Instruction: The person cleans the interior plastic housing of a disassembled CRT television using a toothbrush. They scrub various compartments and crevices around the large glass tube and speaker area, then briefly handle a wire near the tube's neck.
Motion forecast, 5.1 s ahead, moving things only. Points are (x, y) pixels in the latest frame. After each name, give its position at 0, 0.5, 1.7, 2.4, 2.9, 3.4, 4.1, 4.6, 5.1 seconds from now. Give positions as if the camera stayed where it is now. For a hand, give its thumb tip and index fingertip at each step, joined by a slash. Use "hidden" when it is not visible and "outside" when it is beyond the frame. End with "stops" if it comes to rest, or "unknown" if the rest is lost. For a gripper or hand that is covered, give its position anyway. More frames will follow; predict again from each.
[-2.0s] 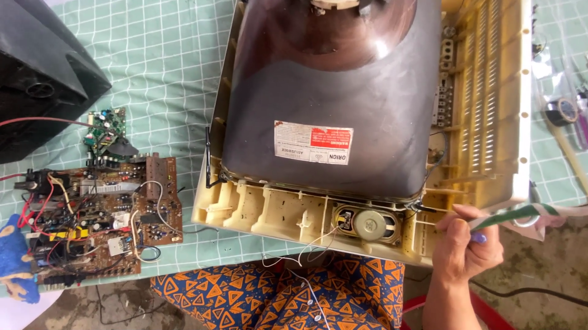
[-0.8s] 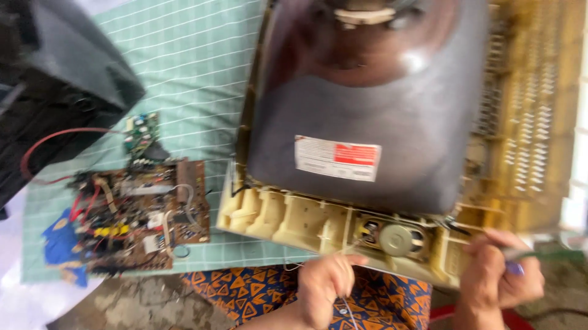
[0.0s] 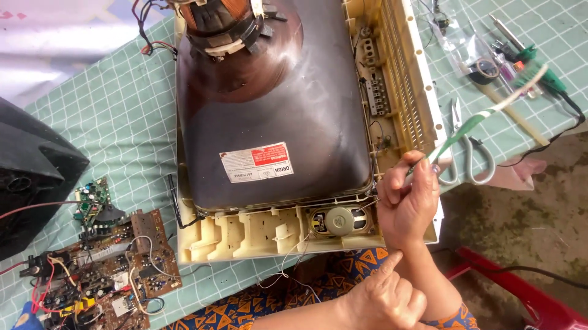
green and white toothbrush: (481, 117) (490, 122) (452, 198) (433, 209) (459, 208) (438, 198) (426, 148) (415, 142) (402, 145)
small blue-handled screwdriver: (404, 183) (409, 184) (414, 216) (398, 218) (424, 223) (405, 219) (396, 190) (393, 189) (389, 193)
left hand: (439, 310)/(402, 300) (452, 317)/(415, 299) (234, 252)/(227, 238) (233, 238)/(237, 232) (234, 240)/(239, 234) (234, 246)/(239, 237) (228, 247)/(233, 243) (229, 251)/(233, 249) (228, 255)/(232, 252)
right hand: (424, 163)/(412, 159) (432, 162)/(419, 156) (403, 208)/(399, 196) (386, 206)/(386, 196) (418, 213)/(413, 200) (395, 208)/(395, 195) (385, 179)/(383, 173) (381, 177)/(381, 170) (376, 181)/(376, 175)

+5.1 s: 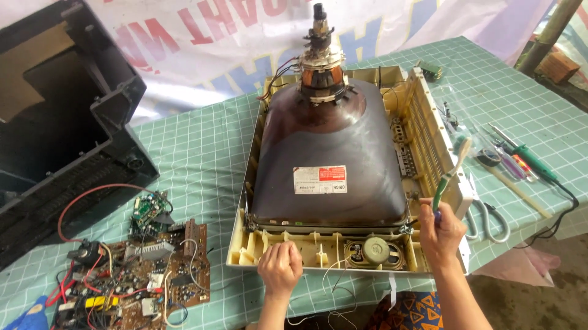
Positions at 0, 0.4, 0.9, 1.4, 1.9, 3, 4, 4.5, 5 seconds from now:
green and white toothbrush: (447, 178) (432, 181) (427, 185) (384, 227) (257, 265) (259, 261) stops
small blue-handled screwdriver: (435, 215) (432, 215) (428, 216) (401, 240) (334, 235) (339, 229) hidden hidden hidden
left hand: (291, 247)/(292, 247) (293, 244)/(296, 242) (294, 242)/(295, 239) (298, 242)/(296, 234) (258, 253)/(271, 252) (263, 244)/(264, 239) stops
right hand: (424, 205)/(424, 201) (419, 206)/(420, 200) (416, 207)/(418, 202) (389, 229)/(392, 218) (331, 234)/(327, 228) (332, 230)/(335, 227) (354, 256)/(349, 247) (350, 256)/(346, 245) (348, 254)/(344, 244)

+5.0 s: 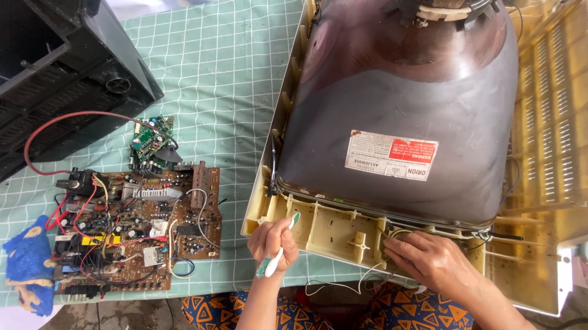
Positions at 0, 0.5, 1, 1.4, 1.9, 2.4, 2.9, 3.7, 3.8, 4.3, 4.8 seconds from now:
small blue-handled screwdriver: hidden hidden hidden hidden hidden (411, 269) (372, 304) (403, 295) (385, 267) (354, 236) (353, 233)
right hand: (391, 254)/(389, 241) (391, 256)/(389, 243) (391, 254)/(388, 240) (392, 254)/(390, 241) (396, 253)/(394, 242) (405, 267)/(404, 255) (376, 319)/(378, 314) (392, 294)/(392, 288) (380, 272)/(380, 261) (353, 243)/(351, 233) (353, 242)/(351, 233)

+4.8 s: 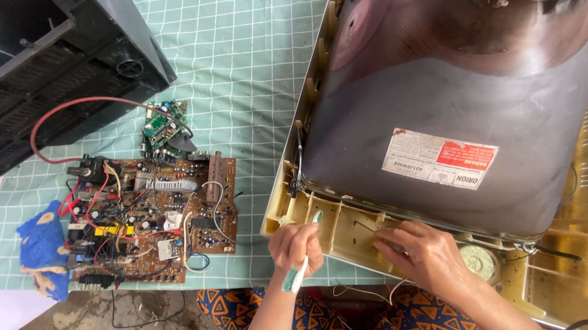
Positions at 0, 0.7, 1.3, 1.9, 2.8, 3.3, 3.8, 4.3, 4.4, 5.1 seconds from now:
green and white toothbrush: (305, 252) (308, 251) (312, 235) (312, 236) (308, 252) (300, 252) (277, 260) (275, 238) (275, 236) (280, 235)
small blue-handled screwdriver: (382, 237) (381, 235) (381, 232) (379, 235) (383, 244) (385, 251) (367, 236) (341, 241) stops
left hand: (312, 234)/(314, 226) (313, 241)/(316, 231) (315, 241)/(316, 233) (316, 243)/(319, 235) (309, 241)/(316, 235) (310, 237)/(313, 229) (275, 260)/(278, 242) (274, 233)/(280, 219) (273, 230)/(279, 216) (282, 226)/(284, 213)
right hand: (382, 246)/(380, 236) (383, 246)/(380, 237) (383, 246)/(382, 232) (383, 251)/(383, 243) (380, 252)/(380, 244) (380, 255)/(380, 248) (365, 242)/(360, 236) (338, 248)/(335, 235) stops

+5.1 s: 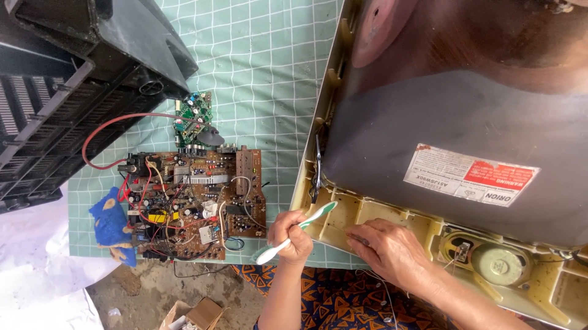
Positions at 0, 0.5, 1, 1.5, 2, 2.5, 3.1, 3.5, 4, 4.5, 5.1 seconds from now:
small blue-handled screwdriver: (356, 237) (359, 231) (361, 230) (359, 232) (357, 232) (361, 227) (366, 229) (404, 295) (414, 286) (400, 247) (360, 230)
left hand: (296, 227)/(299, 211) (296, 225)/(299, 210) (297, 223)/(299, 209) (298, 222)/(300, 208) (297, 222)/(300, 209) (298, 221)/(300, 208) (297, 220)/(300, 208) stops
right hand: (354, 243)/(353, 232) (359, 234)/(356, 225) (360, 235)/(357, 225) (359, 236)/(356, 227) (357, 237)/(355, 230) (360, 229)/(359, 225) (369, 231)/(365, 228) (406, 295)/(396, 294) (409, 293)/(404, 288) (407, 254)/(403, 243) (360, 235)/(361, 228)

